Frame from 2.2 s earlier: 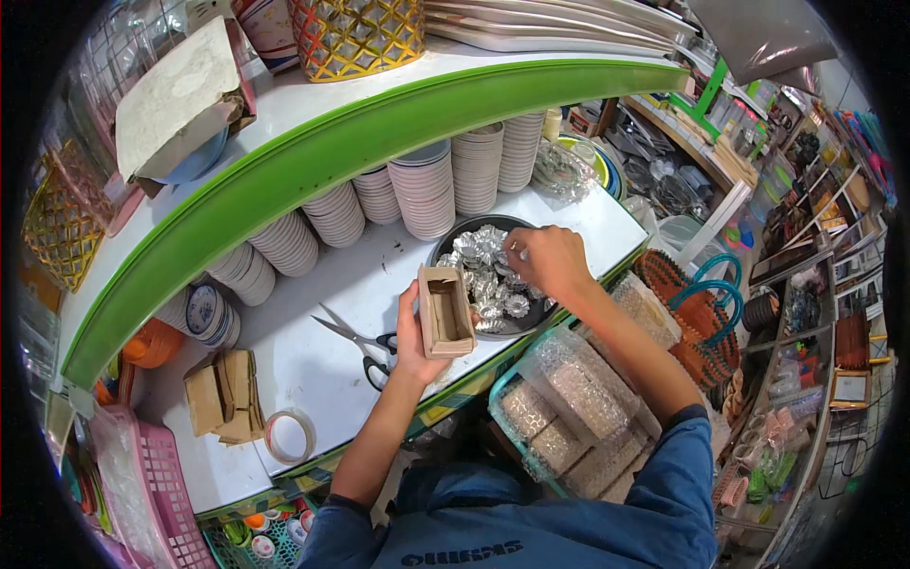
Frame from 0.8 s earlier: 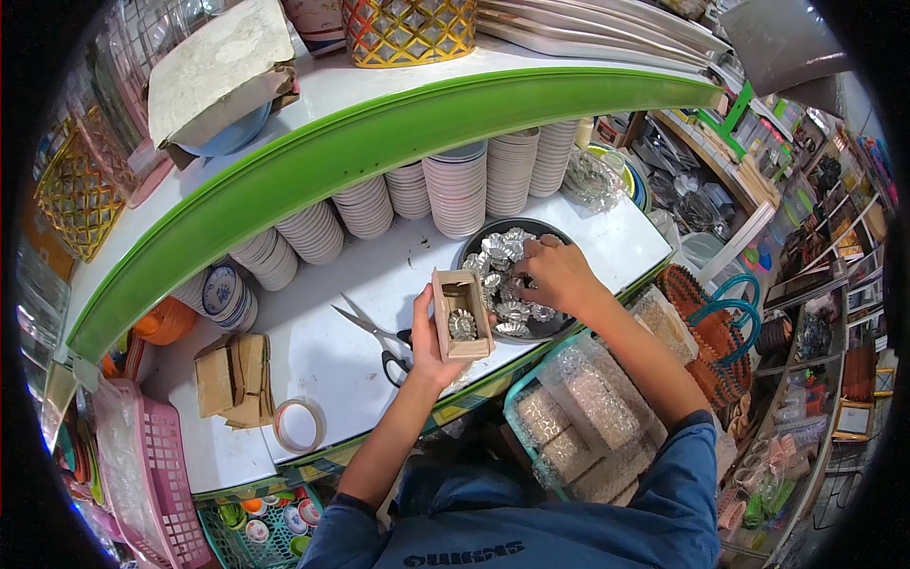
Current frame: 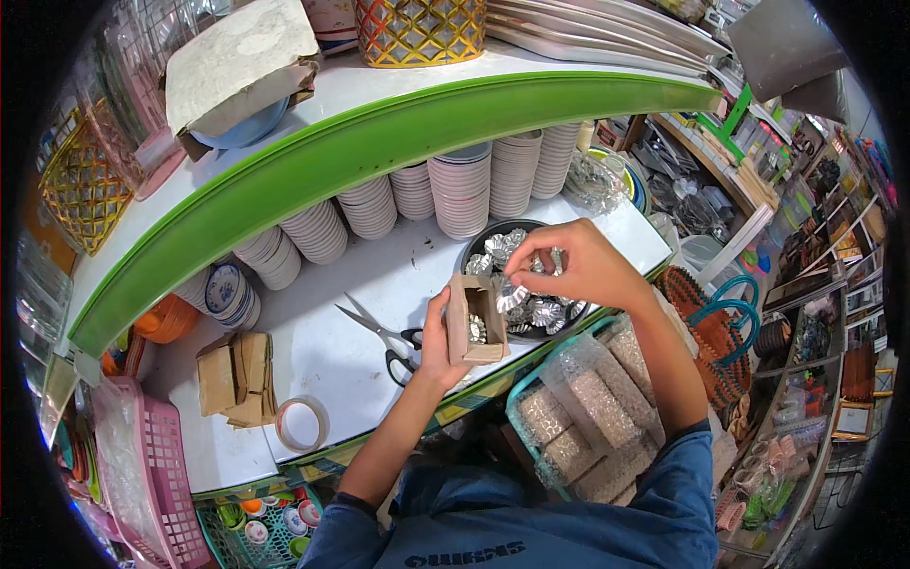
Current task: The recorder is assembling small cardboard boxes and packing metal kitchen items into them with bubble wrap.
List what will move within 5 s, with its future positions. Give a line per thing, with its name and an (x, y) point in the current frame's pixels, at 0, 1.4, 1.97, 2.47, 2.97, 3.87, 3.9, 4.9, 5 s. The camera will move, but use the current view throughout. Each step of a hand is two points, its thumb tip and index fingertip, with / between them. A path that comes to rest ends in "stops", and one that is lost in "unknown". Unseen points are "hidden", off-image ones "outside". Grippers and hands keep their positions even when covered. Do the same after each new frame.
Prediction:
fluted metal tart mold: (510, 296) (471, 323) hidden hidden hidden hidden hidden hidden hidden
fluted metal tart mold: hidden (507, 277) (470, 320) (470, 322) (468, 321) hidden hidden hidden hidden
fluted metal tart mold: hidden hidden hidden hidden (508, 292) (474, 324) stops
right hand: (520, 279)/(517, 269) (519, 268)/(514, 258) (518, 275)/(517, 265) (522, 303)/(520, 289) (526, 291)/(520, 283) (490, 294)/(482, 282) (494, 288)/(488, 276) (534, 280)/(531, 275) (537, 277)/(533, 271)

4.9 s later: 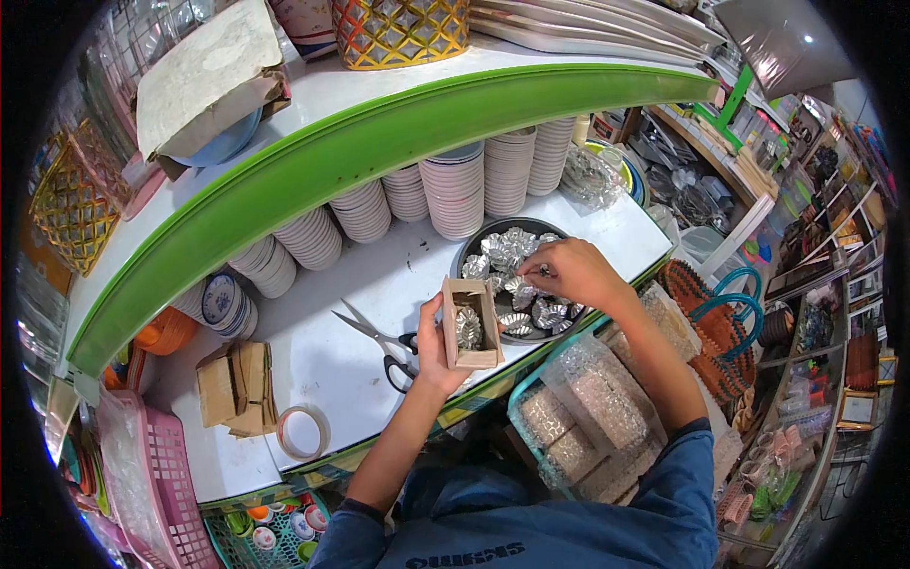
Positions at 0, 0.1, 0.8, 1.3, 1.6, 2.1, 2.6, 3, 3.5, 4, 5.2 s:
small cardboard box: (471, 324) (472, 324) (486, 336) (471, 326) (471, 327) (473, 326) (475, 328) (475, 328) (474, 327) (473, 327) (401, 366)
fluted metal tart mold: (520, 286) (525, 284) (499, 326) (470, 329) (469, 329) (471, 331) hidden hidden hidden hidden hidden
fluted metal tart mold: hidden hidden hidden hidden hidden (517, 300) (490, 299) (472, 332) (472, 333) (470, 334) hidden
fluted metal tart mold: hidden hidden hidden hidden hidden hidden hidden hidden hidden (509, 286) (405, 343)
left hand: (435, 292)/(478, 291) (436, 292)/(479, 290) (463, 294)/(503, 299) (439, 292)/(482, 296) (438, 292)/(481, 296) (440, 291)/(483, 298) (440, 292)/(482, 295) (440, 292)/(483, 295) (438, 292)/(483, 295) (437, 292)/(482, 294) (356, 340)/(415, 323)
right hand: (533, 280)/(530, 275) (536, 277)/(531, 271) (510, 316)/(504, 303) (538, 299)/(534, 295) (536, 301)/(534, 295) (531, 298)/(523, 291) (514, 310)/(506, 302) (518, 302)/(507, 285) (530, 310)/(531, 302) (527, 283)/(524, 274) (431, 392)/(394, 339)

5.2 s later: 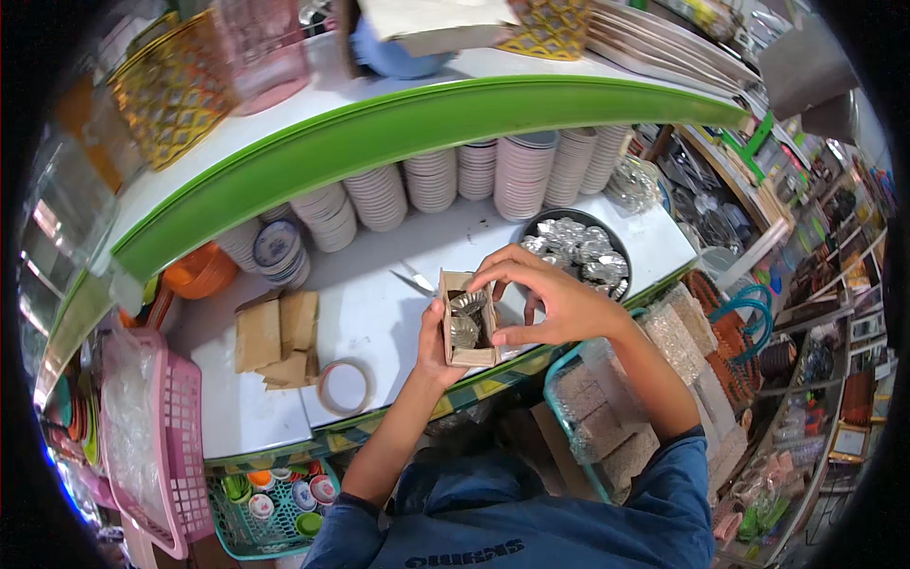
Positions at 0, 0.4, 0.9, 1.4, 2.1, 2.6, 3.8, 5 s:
small cardboard box: (468, 320) (358, 373) (309, 409) (302, 408) (317, 401) (331, 416) (324, 423) (373, 362)
roll of clear tape: (344, 387) (344, 387) (344, 387) (344, 387) (344, 387) (344, 387) (344, 387) (342, 337)
fluted metal tart mold: (468, 303) (374, 345) hidden hidden hidden hidden hidden hidden
left hand: (423, 294)/(478, 287) (339, 350)/(388, 319) (310, 387)/(342, 352) (302, 393)/(336, 356) (328, 390)/(351, 354) (344, 411)/(359, 365) (339, 432)/(330, 386) (387, 361)/(366, 326)
right hand: (501, 343)/(474, 289) (396, 406)/(355, 334) (346, 438)/(304, 381) (328, 424)/(307, 359) (335, 402)/(321, 347) (330, 406)/(329, 367) (388, 402)/(387, 389) (377, 312)/(379, 334)

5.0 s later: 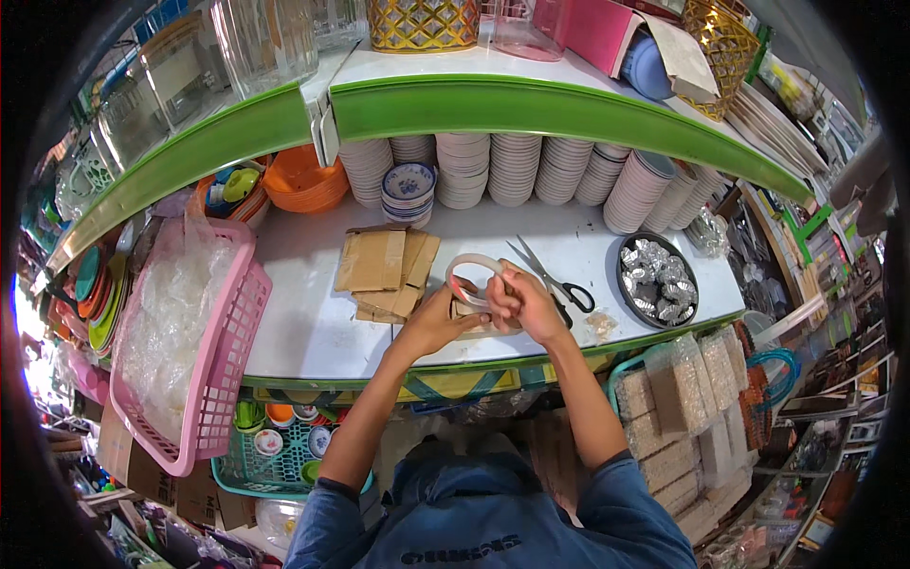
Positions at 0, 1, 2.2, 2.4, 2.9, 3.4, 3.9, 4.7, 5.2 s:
left hand: (486, 321)/(469, 285) (488, 265)/(482, 249) (483, 262)/(490, 244) (505, 276)/(495, 239) (505, 276)/(496, 241) (499, 281)/(479, 238) (494, 283)/(479, 243) stops
right hand: (508, 268)/(502, 290) (501, 296)/(488, 307) (506, 302)/(496, 310) (510, 305)/(501, 314) (513, 302)/(494, 305) (505, 303)/(487, 313) (503, 310)/(488, 318) (508, 294)/(489, 311) (509, 296)/(491, 308)

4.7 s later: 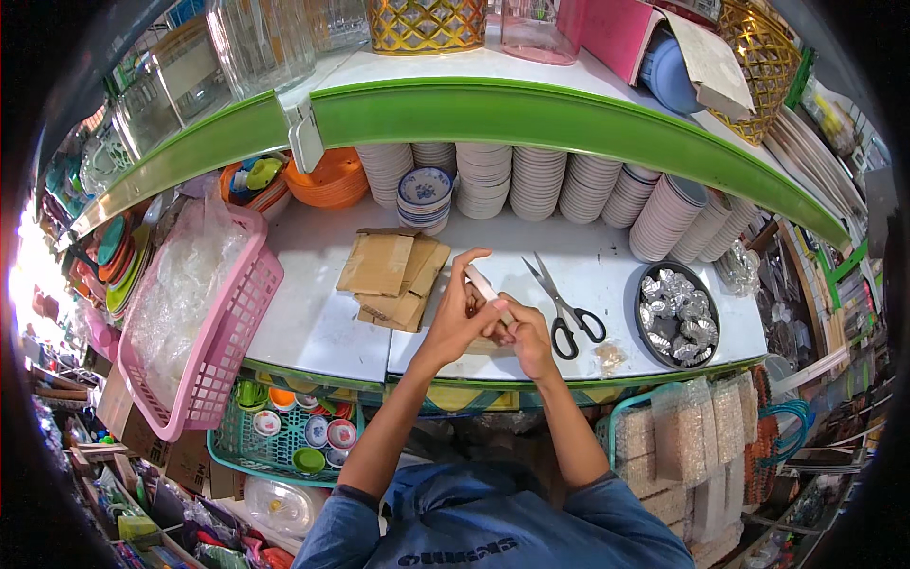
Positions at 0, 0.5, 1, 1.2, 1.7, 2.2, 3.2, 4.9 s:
roll of clear tape: (488, 294) (486, 295) (479, 298) (485, 291) (488, 294) (488, 295) (509, 304) (481, 290)
left hand: (503, 304)/(488, 260) (500, 300)/(485, 259) (489, 293)/(482, 257) (503, 295)/(495, 266) (505, 298)/(484, 272) (503, 298)/(479, 272) (503, 308)/(513, 283) (482, 276)/(477, 254)
right hand: (509, 315)/(489, 330) (510, 317)/(492, 327) (496, 322)/(490, 335) (500, 327)/(491, 332) (504, 327)/(493, 333) (503, 323)/(497, 337) (510, 320)/(523, 307) (499, 317)/(468, 280)

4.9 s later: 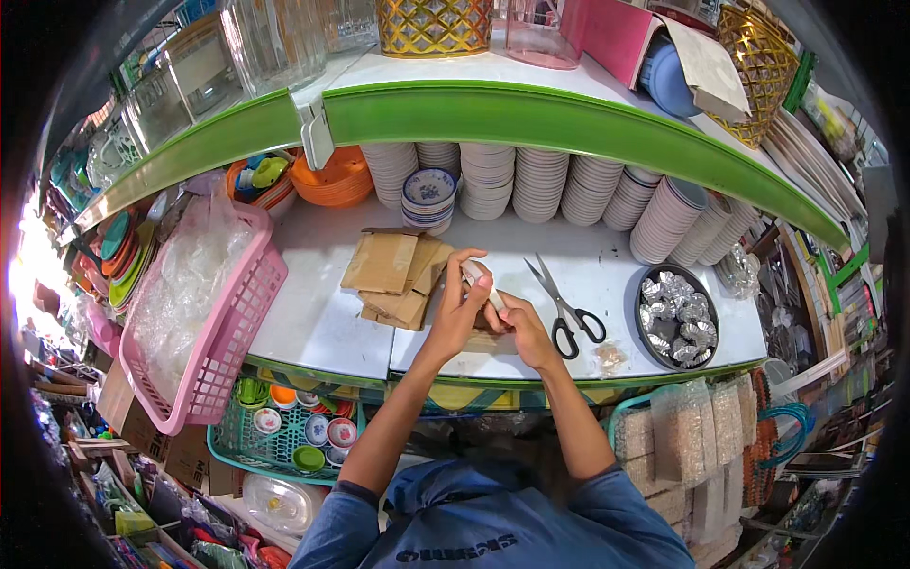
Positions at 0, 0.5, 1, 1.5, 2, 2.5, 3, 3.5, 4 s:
left hand: (486, 275)/(481, 253) (484, 275)/(485, 255) (486, 276)/(485, 256) (486, 277)/(486, 258) (484, 275)/(485, 259) (486, 275)/(485, 258) (474, 269)/(483, 267) (472, 264)/(479, 271) (486, 265)/(479, 270)
right hand: (502, 315)/(473, 279) (502, 320)/(486, 324) (502, 317)/(483, 322) (505, 318)/(483, 321) (505, 321)/(481, 325) (506, 322)/(482, 323) (506, 320)/(480, 320) (522, 313)/(509, 299) (521, 315)/(521, 308)

